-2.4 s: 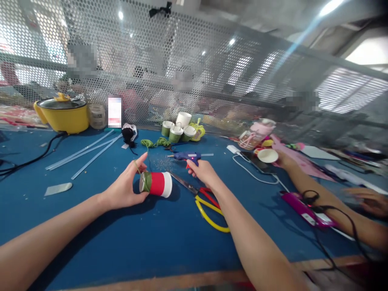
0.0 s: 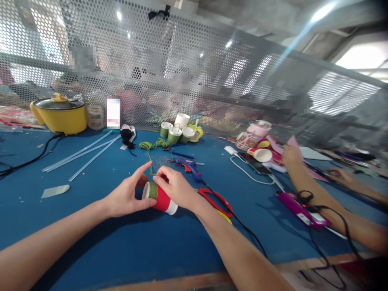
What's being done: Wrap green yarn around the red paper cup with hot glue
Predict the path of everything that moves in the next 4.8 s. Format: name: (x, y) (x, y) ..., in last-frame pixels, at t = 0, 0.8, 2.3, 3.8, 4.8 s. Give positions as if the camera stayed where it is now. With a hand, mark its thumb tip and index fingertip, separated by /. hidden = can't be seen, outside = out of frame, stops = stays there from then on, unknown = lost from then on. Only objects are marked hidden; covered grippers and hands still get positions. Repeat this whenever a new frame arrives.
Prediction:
green yarn: (146, 147) (148, 148) (147, 147) (145, 154) (143, 157)
right hand: (154, 175)/(159, 181) (155, 176)/(158, 181) (154, 176)/(157, 183) (174, 156)/(177, 162) (150, 146)/(151, 149)

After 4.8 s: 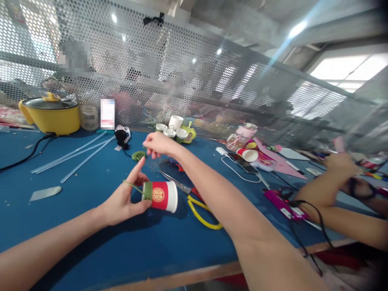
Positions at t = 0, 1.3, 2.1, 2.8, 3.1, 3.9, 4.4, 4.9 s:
red paper cup: (160, 196) (150, 187) (150, 184) (150, 183) (150, 188) (151, 188) (150, 185) (151, 190)
blue hot glue gun: (175, 162) (176, 176) (175, 184) (175, 186) (178, 181) (178, 182) (176, 188) (179, 181)
left hand: (149, 199)/(144, 159) (141, 188)/(137, 151) (142, 187)/(136, 151) (142, 188)/(137, 152) (142, 191)/(142, 154) (142, 191)/(141, 154) (142, 190)/(139, 154) (142, 194)/(145, 156)
right hand: (145, 146)/(146, 149) (171, 185)/(169, 187) (171, 189)/(171, 195) (172, 191)/(175, 198) (174, 188)/(176, 191) (175, 189)/(176, 193) (173, 193)/(177, 199) (175, 190)/(177, 195)

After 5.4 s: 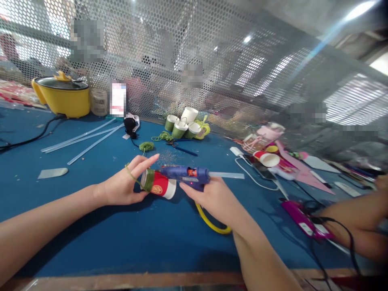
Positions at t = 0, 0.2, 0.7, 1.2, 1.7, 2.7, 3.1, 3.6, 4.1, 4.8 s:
red paper cup: (159, 184) (159, 184) (158, 184) (157, 179) (156, 182) (158, 180) (158, 179) (159, 182) (163, 193) (163, 195)
blue hot glue gun: (188, 174) (189, 174) (189, 179) (186, 185) (189, 181) (191, 155) (186, 157) (188, 159) (191, 163) (191, 163)
left hand: (147, 188)/(160, 153) (147, 189)/(160, 154) (148, 186)/(156, 148) (147, 184)/(147, 143) (147, 184)/(150, 144) (146, 185)/(153, 146) (147, 184)/(152, 144) (149, 186)/(155, 151) (149, 197)/(160, 156) (151, 199)/(160, 155)
right hand: (182, 183)/(181, 186) (182, 182)/(181, 187) (183, 187)/(183, 192) (182, 192)/(181, 195) (182, 189)/(181, 192) (187, 158)/(188, 167) (181, 156)/(184, 159) (153, 164)/(154, 171) (157, 165)/(158, 172) (157, 171)/(160, 177)

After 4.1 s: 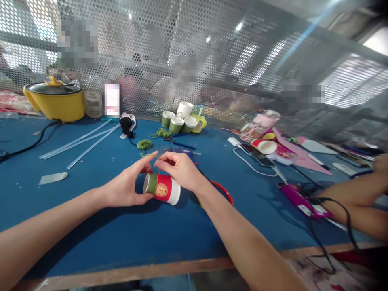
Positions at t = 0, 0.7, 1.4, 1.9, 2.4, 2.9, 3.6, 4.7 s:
red paper cup: (162, 188) (163, 190) (162, 189) (161, 187) (160, 188) (157, 189) (160, 187) (157, 178)
green yarn: (145, 145) (145, 148) (144, 148) (144, 148) (143, 148) (144, 148) (134, 159) (138, 150)
left hand: (150, 193)/(157, 153) (152, 195)/(156, 152) (155, 193)/(154, 150) (153, 193)/(155, 150) (154, 190)/(153, 150) (153, 185)/(150, 153) (152, 190)/(154, 159) (149, 183)/(151, 149)
right hand: (154, 162)/(157, 168) (155, 167)/(159, 173) (156, 168)/(162, 174) (156, 166)/(161, 172) (156, 167)/(162, 173) (154, 170)/(158, 176) (122, 145)/(125, 148) (183, 164)/(181, 162)

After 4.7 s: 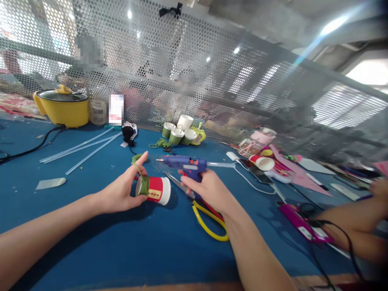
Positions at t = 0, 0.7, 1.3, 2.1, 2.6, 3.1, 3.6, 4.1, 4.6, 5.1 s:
blue hot glue gun: (187, 165) (180, 181) (180, 190) (180, 192) (182, 188) (182, 182) (182, 188) (180, 194) (183, 186) (183, 181)
left hand: (146, 194)/(151, 160) (145, 189)/(146, 151) (145, 188)/(144, 151) (144, 188)/(145, 151) (143, 191)/(151, 162) (145, 193)/(151, 155) (144, 191)/(148, 156) (145, 189)/(148, 154) (143, 191)/(149, 154) (144, 192)/(151, 156)
right hand: (182, 176)/(179, 174) (175, 191)/(173, 195) (175, 196)/(176, 201) (175, 196)/(179, 204) (177, 193)/(179, 198) (176, 188)/(174, 188) (178, 193)/(176, 195) (176, 198)/(178, 206) (178, 191)/(171, 186) (178, 188)/(176, 190)

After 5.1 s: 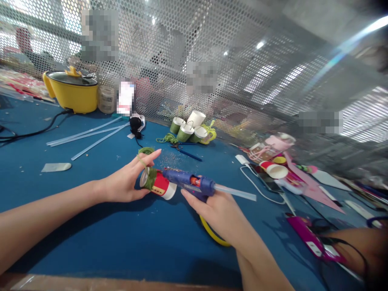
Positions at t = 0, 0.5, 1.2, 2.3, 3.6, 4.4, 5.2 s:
red paper cup: (159, 184) (159, 184) (157, 181) (158, 178) (163, 195) stops
blue hot glue gun: (193, 181) (193, 185) (190, 191) (198, 170) stops
green yarn: (145, 151) (144, 151) (147, 153) (144, 151) (153, 164) stops
left hand: (149, 187)/(161, 150) (150, 187)/(157, 147) (150, 184)/(156, 150) (148, 187)/(157, 146) (153, 200)/(164, 154) (154, 194)/(160, 150) (153, 195)/(161, 152)
right hand: (186, 187)/(183, 188) (186, 189)/(180, 187) (183, 197)/(182, 196) (149, 184)/(151, 173) (158, 169)/(161, 176) stops

